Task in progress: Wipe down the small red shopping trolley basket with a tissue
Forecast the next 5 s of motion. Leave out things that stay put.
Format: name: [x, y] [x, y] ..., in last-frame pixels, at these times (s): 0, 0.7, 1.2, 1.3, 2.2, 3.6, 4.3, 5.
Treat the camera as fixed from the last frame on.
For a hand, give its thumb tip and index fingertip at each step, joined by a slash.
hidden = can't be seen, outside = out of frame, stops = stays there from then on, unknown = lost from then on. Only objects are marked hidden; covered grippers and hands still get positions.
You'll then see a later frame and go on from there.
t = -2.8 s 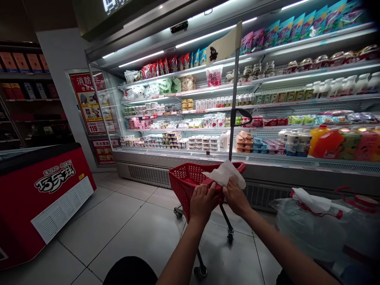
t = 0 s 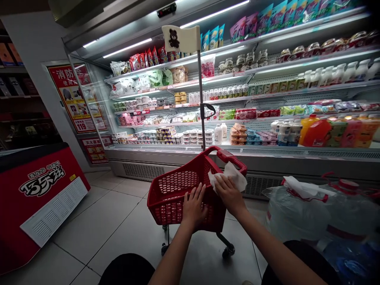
small red shopping trolley: [190, 194] [200, 197] [204, 194] [206, 194] [205, 193] [206, 194] [204, 191] [202, 186]
white tissue: [229, 178] [224, 186] [232, 187] [226, 191] [224, 188] [227, 189] [203, 203] [200, 209]
left hand: [203, 206]/[205, 185] [204, 212]/[206, 191] [198, 215]/[205, 199] [199, 215]/[206, 199] [195, 214]/[199, 200] [191, 215]/[195, 202] [188, 214]/[189, 198] [190, 222]/[188, 202]
right hand: [218, 188]/[212, 181] [216, 197]/[209, 189] [223, 195]/[217, 187] [216, 202]/[210, 193] [222, 202]/[211, 194] [226, 201]/[218, 190] [202, 215]/[194, 203] [199, 224]/[189, 214]

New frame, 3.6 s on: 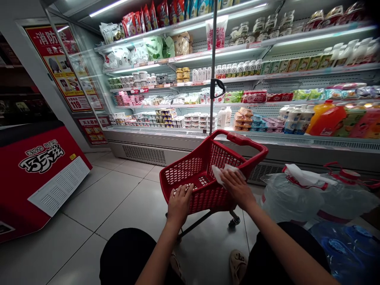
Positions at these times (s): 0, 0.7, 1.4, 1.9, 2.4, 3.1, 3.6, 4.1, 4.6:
small red shopping trolley: [205, 177] [203, 175] [202, 170] [202, 169] [201, 171] [201, 169] [199, 170] stops
white tissue: [227, 174] [202, 187] [198, 192] [202, 188] [219, 175] [220, 171] [200, 189] [206, 187] [213, 178]
left hand: [189, 197]/[194, 184] [185, 196]/[188, 181] [188, 203]/[186, 185] [188, 203]/[188, 185] [187, 204]/[188, 185] [181, 202]/[186, 195] [190, 204]/[193, 194] [190, 199]/[193, 188] [193, 202]/[198, 188]
right hand: [225, 185]/[218, 174] [199, 198]/[192, 186] [197, 205]/[187, 196] [198, 200]/[190, 190] [213, 187]/[207, 176] [217, 179]/[212, 169] [200, 204]/[190, 194] [202, 200]/[194, 188] [211, 188]/[206, 177]

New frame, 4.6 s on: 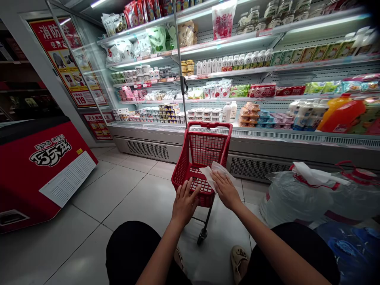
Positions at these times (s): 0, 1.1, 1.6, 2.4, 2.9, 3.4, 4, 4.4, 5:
small red shopping trolley: [201, 165] [205, 163] [203, 163] [206, 165] [209, 165] [209, 165] [211, 163] [209, 164] [202, 162]
white tissue: [217, 175] [217, 185] [218, 183] [219, 185] [226, 186] [224, 188] [226, 186] stops
left hand: [196, 198]/[201, 185] [196, 204]/[205, 185] [198, 205]/[203, 186] [196, 201]/[201, 187] [197, 201]/[205, 185] [197, 201]/[202, 184] [200, 200]/[208, 185] [206, 205]/[210, 185] [217, 205]/[225, 184]
right hand: [215, 185]/[210, 173] [217, 196]/[210, 184] [219, 196]/[215, 183] [220, 196]/[214, 184] [230, 193]/[229, 178] [231, 193]/[223, 183] [242, 197]/[230, 184] [232, 200]/[229, 183] [220, 196]/[219, 181]

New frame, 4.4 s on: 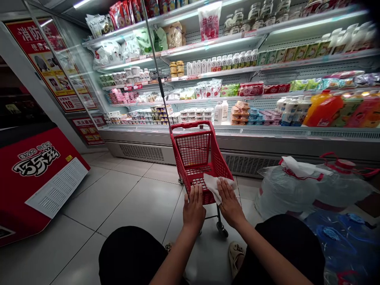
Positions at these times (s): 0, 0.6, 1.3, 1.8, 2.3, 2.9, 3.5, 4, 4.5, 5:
small red shopping trolley: [200, 164] [193, 163] [184, 166] [184, 170] [186, 168] [188, 169] [190, 171] stops
white tissue: [217, 186] [217, 184] [212, 184] [230, 180] [219, 187] [219, 184] [232, 181] [227, 185] [232, 184] [233, 184]
left hand: [199, 205]/[201, 185] [209, 205]/[215, 183] [197, 195]/[202, 178] [199, 198]/[206, 179] [203, 198]/[206, 178] [203, 193]/[205, 174] [202, 193]/[207, 174] [200, 195]/[205, 176] stops
right hand: [223, 198]/[220, 182] [212, 195]/[210, 181] [207, 196]/[205, 180] [236, 192]/[233, 177] [213, 197]/[211, 181] [209, 192]/[211, 176] [229, 196]/[230, 180] [226, 195]/[221, 180] [231, 195]/[228, 179] [233, 197]/[230, 181]

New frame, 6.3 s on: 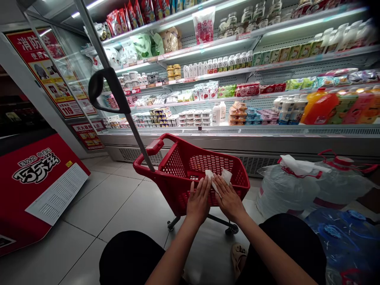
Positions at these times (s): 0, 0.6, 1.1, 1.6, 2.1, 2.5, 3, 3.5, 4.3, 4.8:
small red shopping trolley: [194, 177] [198, 174] [199, 174] [203, 175] [203, 172] [203, 172] [202, 170] [200, 167] stops
white tissue: [218, 179] [208, 179] [229, 180] [218, 176] [191, 171] [193, 171] [223, 172] [203, 169] [216, 169] [206, 169]
left hand: [206, 198]/[211, 179] [192, 193]/[194, 173] [194, 195]/[198, 173] [187, 189]/[193, 170] [185, 183]/[184, 166] [186, 183]/[186, 166] [185, 184]/[190, 167] [184, 182]/[188, 165] [190, 182]/[196, 166] [189, 183]/[195, 168]
right hand: [215, 192]/[211, 177] [204, 195]/[203, 179] [223, 192]/[223, 177] [216, 187]/[211, 172] [188, 187]/[183, 171] [193, 182]/[187, 170] [220, 182]/[214, 171] [204, 181]/[198, 169] [216, 178]/[210, 167] [206, 181]/[200, 168]

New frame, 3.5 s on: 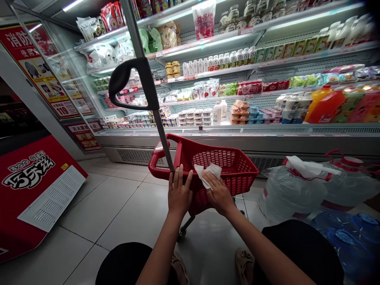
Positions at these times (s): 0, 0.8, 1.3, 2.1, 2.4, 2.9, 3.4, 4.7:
small red shopping trolley: [205, 173] [203, 171] [202, 171] [199, 172] [198, 171] [194, 171] [190, 171] [182, 173]
white tissue: [208, 174] [222, 173] [211, 174] [224, 177] [224, 178] [232, 178] [212, 178] [227, 188]
left hand: [188, 188]/[192, 171] [194, 189]/[200, 171] [193, 189]/[199, 173] [192, 189]/[199, 171] [201, 188]/[200, 170] [196, 188]/[198, 171] [201, 189]/[202, 173] [191, 195]/[192, 175]
right hand: [210, 188]/[202, 174] [223, 184]/[215, 172] [212, 187]/[205, 173] [222, 189]/[216, 175] [219, 189]/[215, 175] [230, 190]/[223, 176] [209, 187]/[205, 175] [228, 202]/[221, 184]

